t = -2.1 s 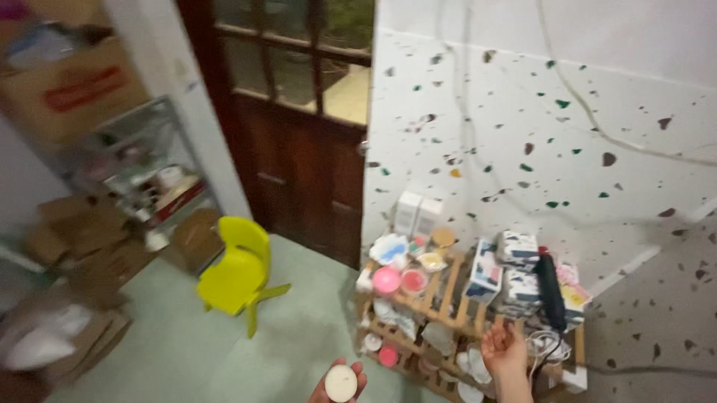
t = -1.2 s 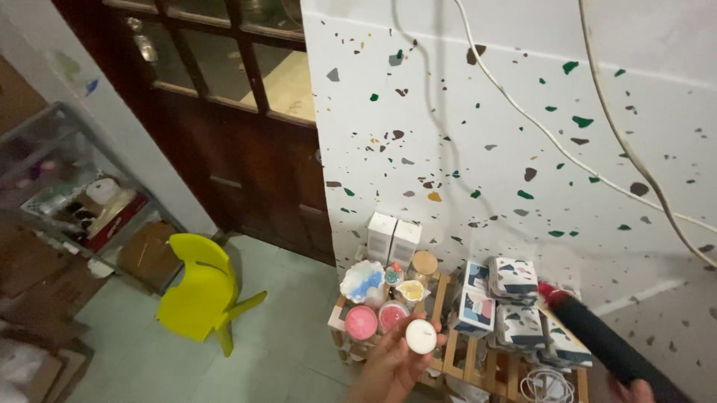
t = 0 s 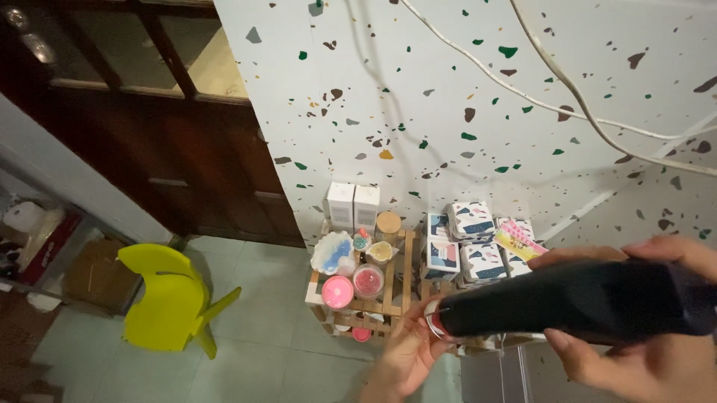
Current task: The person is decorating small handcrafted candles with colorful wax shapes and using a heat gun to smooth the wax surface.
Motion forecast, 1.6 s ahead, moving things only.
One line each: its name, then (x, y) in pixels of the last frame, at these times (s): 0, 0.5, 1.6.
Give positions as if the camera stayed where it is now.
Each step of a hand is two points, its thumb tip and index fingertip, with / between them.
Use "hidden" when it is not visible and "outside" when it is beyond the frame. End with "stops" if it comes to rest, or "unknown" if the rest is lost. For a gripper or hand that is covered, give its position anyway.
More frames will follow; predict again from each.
black heat gun: (577, 302) (588, 291) (564, 306)
left hand: (422, 318)/(440, 297) (425, 322)/(437, 299) (419, 324)/(446, 321)
right hand: (556, 347)/(630, 238) (575, 327)/(637, 231) (544, 323)/(608, 263)

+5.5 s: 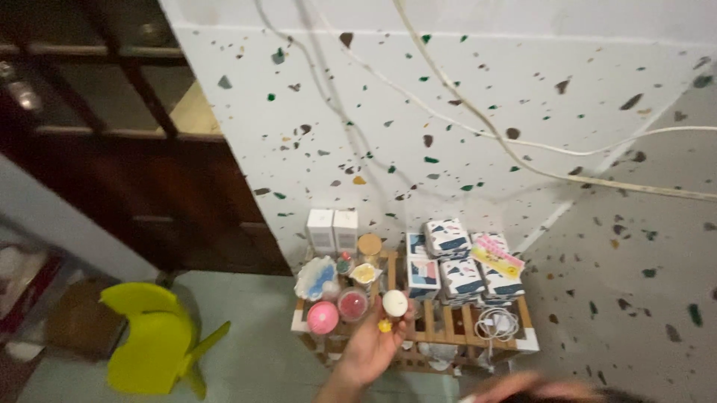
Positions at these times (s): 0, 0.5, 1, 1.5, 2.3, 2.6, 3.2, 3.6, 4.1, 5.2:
white tealight candle: (394, 302) (411, 332) (411, 335) (410, 337) (409, 335) (409, 334) (409, 333) (410, 332) (400, 332) (408, 321)
yellow wax flower: (384, 326) (405, 354) (406, 358) (404, 359) (403, 357) (403, 357) (403, 356) (404, 355) (395, 359) (411, 353)
black heat gun: hidden (509, 300) (466, 287) (449, 288) (441, 287) (440, 287) (438, 287) (440, 285) (505, 257) (499, 273)
left hand: (377, 300)/(404, 295) (394, 325)/(424, 319) (392, 331)/(419, 324) (391, 332)/(418, 325) (390, 331)/(419, 325) (389, 330)/(416, 322) (389, 328)/(417, 320) (390, 328)/(418, 320) (380, 333)/(405, 321) (390, 320)/(418, 311)
right hand: outside/(671, 329) (494, 304)/(547, 252) (456, 286)/(509, 226) (439, 286)/(489, 230) (431, 282)/(483, 233) (429, 281)/(483, 232) (427, 280)/(478, 232) (428, 277)/(481, 235) (493, 239)/(541, 217) (502, 290)/(490, 298)

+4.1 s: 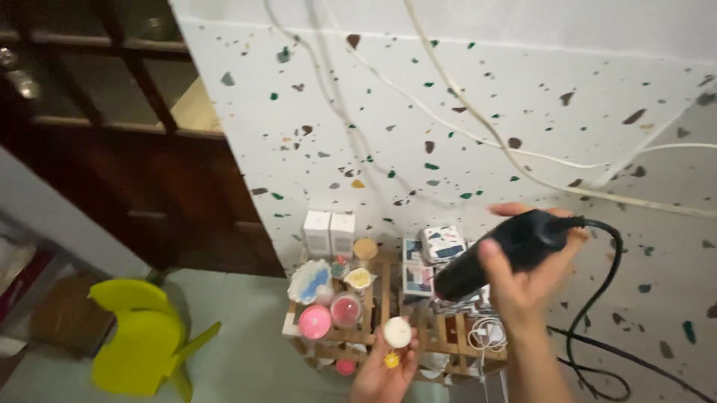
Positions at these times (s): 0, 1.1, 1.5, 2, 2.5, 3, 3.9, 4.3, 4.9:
white tealight candle: (397, 331) (404, 320) (397, 330) (391, 309) (392, 314) (409, 338) (411, 354) stops
yellow wax flower: (391, 359) (408, 353) (401, 363) (397, 341) (398, 341) (415, 344) (403, 355) stops
black heat gun: (502, 254) (498, 272) (488, 280) stops
left hand: (376, 333)/(401, 321) (386, 319)/(414, 311) (379, 327)/(406, 317) (372, 311)/(401, 294) (374, 313)/(401, 294) (389, 332)/(420, 321) (392, 345)/(427, 330) (389, 345)/(428, 331) (387, 344)/(422, 329)
right hand: (490, 237)/(538, 215) (499, 291)/(487, 298) (429, 250)/(454, 226) (438, 303)/(441, 295) (401, 361)/(405, 336) (417, 365)/(412, 333) (405, 373)/(397, 347) (422, 370)/(402, 347) (425, 376)/(401, 357)

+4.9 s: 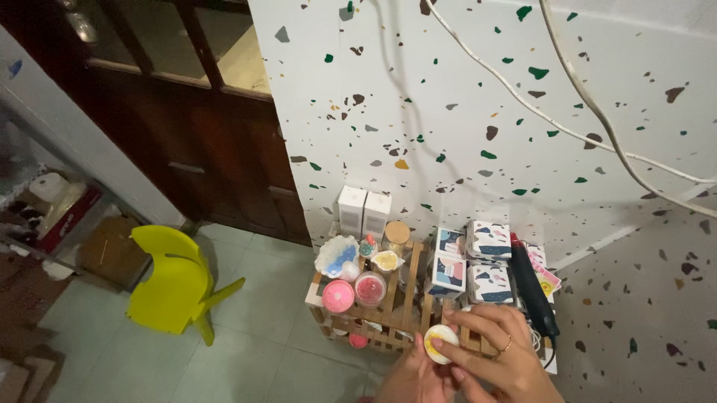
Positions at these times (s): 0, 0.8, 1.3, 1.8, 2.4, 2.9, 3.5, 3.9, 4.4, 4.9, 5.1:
white tealight candle: (440, 343) (439, 345) (441, 349) (435, 344) (377, 355) outside outside outside outside stops
yellow wax flower: (434, 345) (433, 346) (436, 350) (429, 348) (373, 358) outside outside outside outside stops
left hand: (416, 333)/(453, 324) (414, 335)/(449, 330) (416, 340)/(452, 338) (411, 336)/(448, 327) (351, 363)/(375, 326) outside outside outside outside unknown
right hand: (458, 373)/(436, 351) (457, 360)/(451, 355) (455, 356)/(453, 358) (445, 377)/(430, 355) (397, 339)/(386, 308) outside outside outside unknown

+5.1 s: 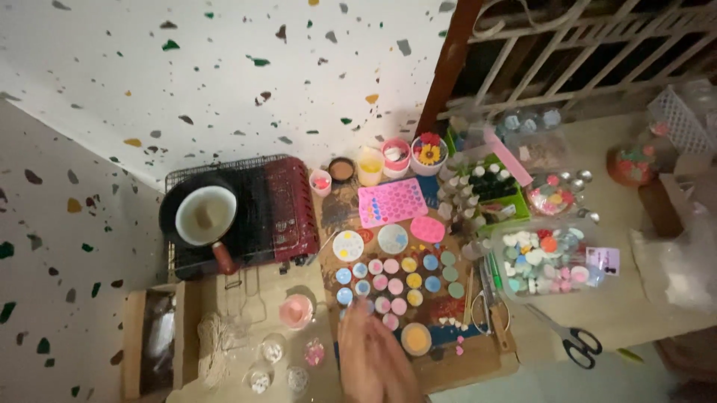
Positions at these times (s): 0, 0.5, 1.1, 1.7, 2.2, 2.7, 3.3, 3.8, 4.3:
blue tealight candle: (430, 263) (430, 263) (430, 263) (430, 263) (430, 263) (430, 263) (430, 263) (408, 310) (402, 355)
left hand: (370, 327)/(367, 301) (325, 314)/(355, 301) (290, 337)/(324, 323) (293, 338)/(322, 323) (291, 338)/(323, 326) (290, 340)/(319, 330) (292, 344)/(320, 336) (362, 334)/(367, 313) (390, 358)/(402, 316)
right hand: (377, 350)/(370, 324) (448, 278)/(457, 260) (418, 296)/(428, 274) (431, 298)/(440, 271) (448, 282)/(463, 265) (451, 281)/(454, 261) (430, 271)/(435, 253) (411, 329)/(410, 298) (392, 381)/(399, 332)

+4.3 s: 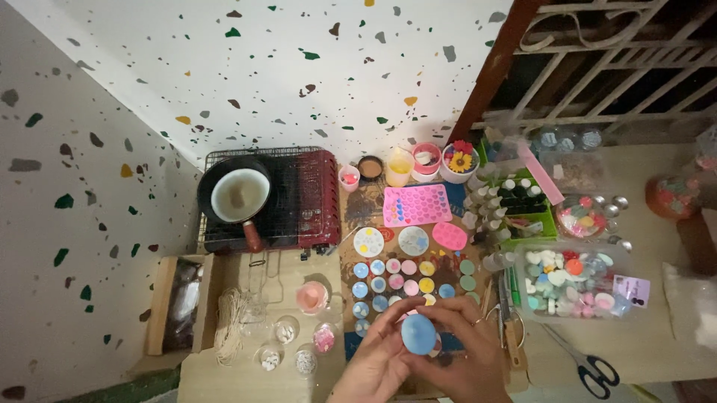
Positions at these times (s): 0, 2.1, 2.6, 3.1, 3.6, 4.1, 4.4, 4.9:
blue tealight candle: (419, 334) outside outside outside hidden hidden hidden hidden
left hand: (407, 334)/(421, 300) outside outside outside unknown

